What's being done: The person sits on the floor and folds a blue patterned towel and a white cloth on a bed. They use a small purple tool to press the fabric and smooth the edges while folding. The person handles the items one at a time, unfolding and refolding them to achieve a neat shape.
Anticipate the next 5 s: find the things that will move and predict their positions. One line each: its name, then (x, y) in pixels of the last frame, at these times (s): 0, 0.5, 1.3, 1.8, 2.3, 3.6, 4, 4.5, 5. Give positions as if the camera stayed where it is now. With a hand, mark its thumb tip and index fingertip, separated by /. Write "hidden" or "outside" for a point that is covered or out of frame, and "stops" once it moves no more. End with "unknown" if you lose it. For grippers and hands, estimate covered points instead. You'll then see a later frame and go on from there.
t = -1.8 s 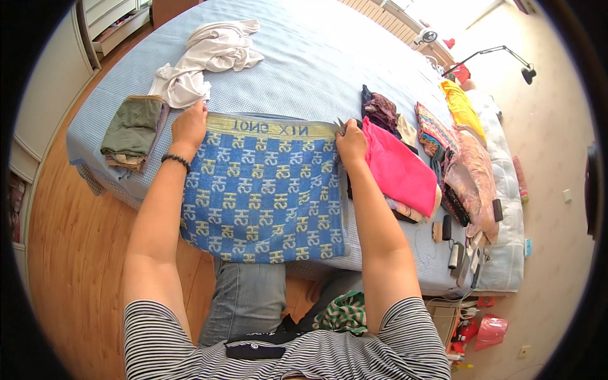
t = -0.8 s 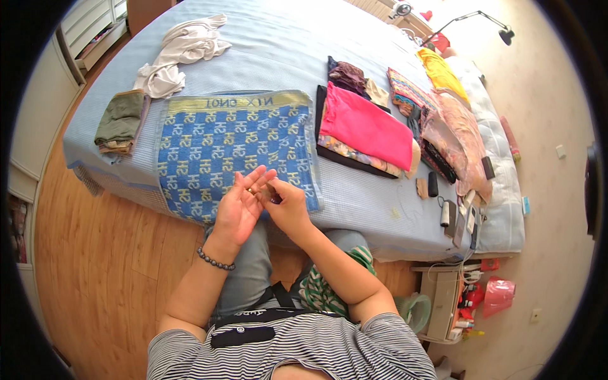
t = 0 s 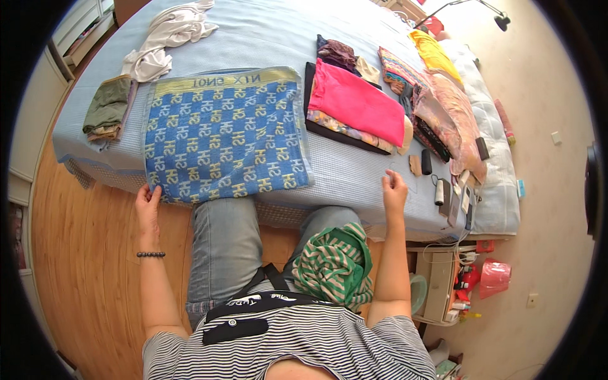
blue and yellow patterned towel: (226, 136) (224, 135) (222, 138) (236, 146) (228, 139) (227, 142) (233, 151) stops
small purple thread snips: (390, 179) (377, 178) (348, 177) (338, 177) (327, 164) (330, 194) (326, 196) (313, 168) hidden
left hand: (157, 187)/(156, 182) (149, 196)/(150, 201) (145, 213)/(140, 217) (157, 209)/(153, 205) (159, 92)/(154, 86) (159, 228)/(157, 226) (166, 210)/(165, 207) (194, 185)/(184, 162) (157, 107)/(155, 100)
right hand: (383, 177)/(386, 172) (323, 169)/(333, 176) (337, 180)/(344, 179) (332, 183)/(335, 183) (320, 169)/(324, 169) (332, 197)/(329, 190) (325, 199)/(322, 189) (310, 173)/(315, 154) (292, 88)/(290, 80)

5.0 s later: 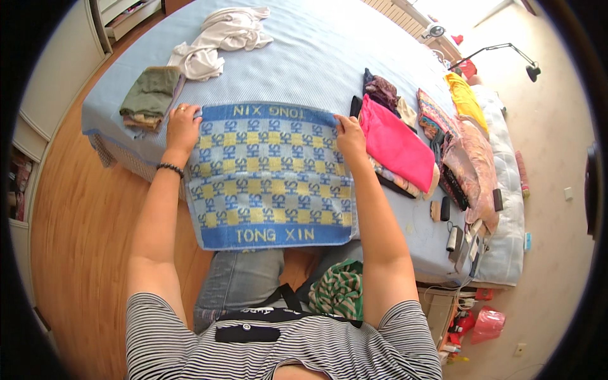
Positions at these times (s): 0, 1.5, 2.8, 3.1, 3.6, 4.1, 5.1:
blue and yellow patterned towel: (271, 176) (272, 206) (402, 151) stops
white sleeveless top: (197, 61) (197, 61) (250, 78) (302, 203) (309, 222) (315, 198) (248, 203)
left hand: (198, 117)/(197, 110) (191, 208)/(200, 199) (248, 84)/(250, 88) (305, 273)/(312, 264) (281, 197)/(301, 194) (150, 114)/(171, 96) (179, 205)/(186, 187)
right hand: (338, 125)/(336, 116) (346, 201)/(362, 194) (334, 168)/(337, 153) (324, 180)/(303, 179) (347, 207)/(321, 197) (433, 196)/(430, 183) (278, 170)/(286, 159)

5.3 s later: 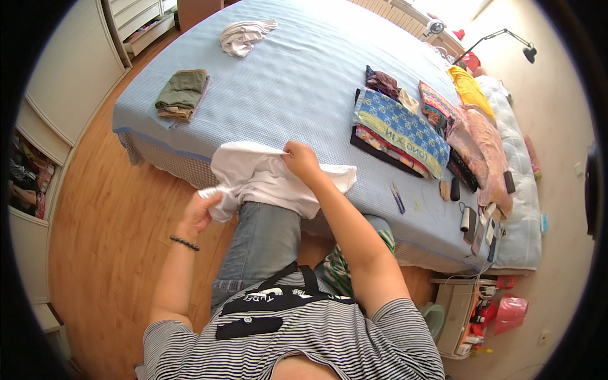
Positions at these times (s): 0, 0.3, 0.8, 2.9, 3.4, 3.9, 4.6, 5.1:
white sleeveless top: (271, 179) (252, 146) (255, 182) (275, 110) (275, 116) (276, 119) (276, 118) (271, 122)
folded clothes stack with olive green top: (182, 94) (182, 94) (182, 94) (182, 94) (184, 98) (187, 96) (149, 95) (141, 96)
left hand: (217, 188)/(219, 179) (115, 156)/(151, 117) (111, 133)/(141, 122) (200, 129)/(202, 126) (170, 98)/(154, 109) (180, 100)/(178, 99) (140, 89)/(139, 75) (228, 87)/(226, 84)
right hand: (286, 151)/(289, 144) (422, 180)/(360, 175) (360, 183)/(345, 183) (349, 153)/(349, 151) (349, 169)/(352, 166) (350, 171)/(352, 169) (350, 161)/(352, 157) (315, 94)/(316, 93)

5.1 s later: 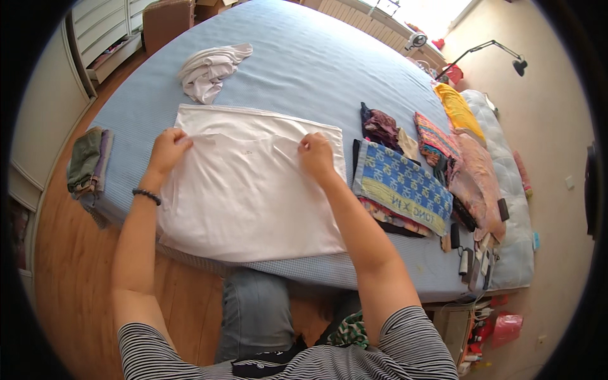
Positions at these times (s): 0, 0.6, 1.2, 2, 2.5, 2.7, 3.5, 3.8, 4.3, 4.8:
white sleeveless top: (249, 185) (254, 175) (251, 174) (240, 190) (240, 192) (241, 191) (240, 186) (276, 197) (283, 197) (286, 200)
left hand: (191, 144)/(188, 139) (175, 157)/(168, 141) (143, 196)/(139, 200) (191, 196)/(178, 171) (217, 148)/(207, 127) (217, 135)/(208, 116) (134, 191)/(134, 188) (254, 189)/(259, 168) (284, 264)/(289, 244) (236, 251)/(239, 239)
right hand: (302, 146)/(302, 144) (332, 170)/(337, 152) (338, 224)/(342, 229) (314, 162)/(320, 151) (304, 165)/(323, 145) (292, 168)/(310, 147) (343, 260)/(346, 249) (329, 249)/(325, 239) (319, 260)/(315, 240) (328, 265)/(327, 257)

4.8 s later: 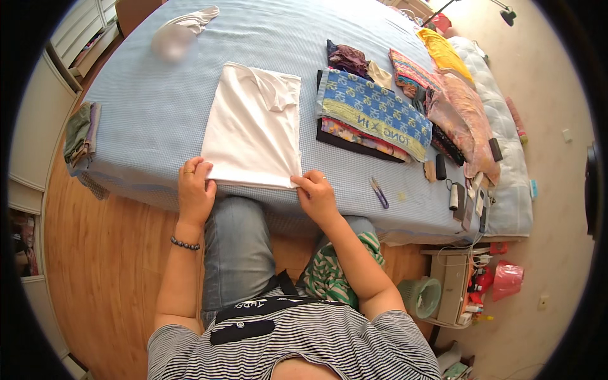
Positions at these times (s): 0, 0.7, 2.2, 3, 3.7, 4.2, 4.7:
white sleeveless top: (253, 128) (257, 127) (243, 123) (249, 116) (247, 122) (248, 121) (327, 87)
left hand: (209, 179)/(209, 166) (179, 134)/(191, 126) (202, 180)/(205, 178) (208, 88)/(206, 84) (206, 152)/(196, 157) (219, 118)/(202, 117) (283, 67)/(280, 59)
right hand: (298, 189)/(296, 180) (346, 146)/(342, 134) (298, 169)/(294, 164) (293, 84)/(293, 83) (283, 123)/(299, 125) (276, 118)/(289, 118) (365, 93)/(366, 81)

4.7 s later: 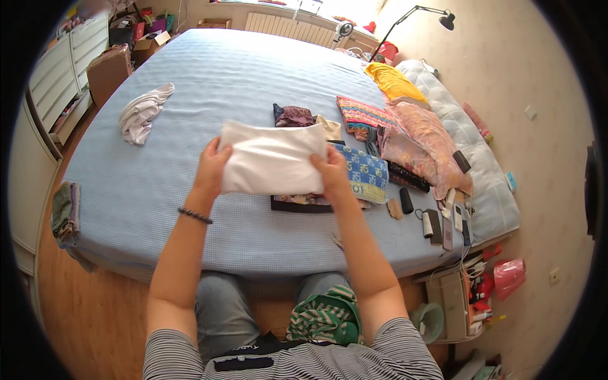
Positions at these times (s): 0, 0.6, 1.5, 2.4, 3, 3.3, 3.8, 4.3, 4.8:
blue and yellow patterned towel: (361, 174) (361, 174) (327, 171) stops
small purple thread snips: (337, 240) (337, 240) hidden (342, 245) (304, 142) (296, 137) (296, 138) (295, 138) (321, 186)
white sleeveless top: (273, 159) (149, 197) (106, 179) stops
left hand: (232, 146)/(230, 137) (117, 179)/(115, 168) (193, 189)/(191, 179) (291, 141)/(286, 139) (290, 130)/(286, 133) (292, 130)/(288, 132) (292, 129)/(288, 132) (292, 128)/(288, 131) (299, 182)/(306, 191)
right hand: (311, 156)/(310, 143) (181, 192)/(181, 173) (294, 138)/(299, 136) (341, 257)/(347, 250) (302, 145)/(303, 136) (295, 140)/(297, 135) (295, 142)/(297, 137) (294, 140)/(296, 137) (302, 190)/(302, 190)

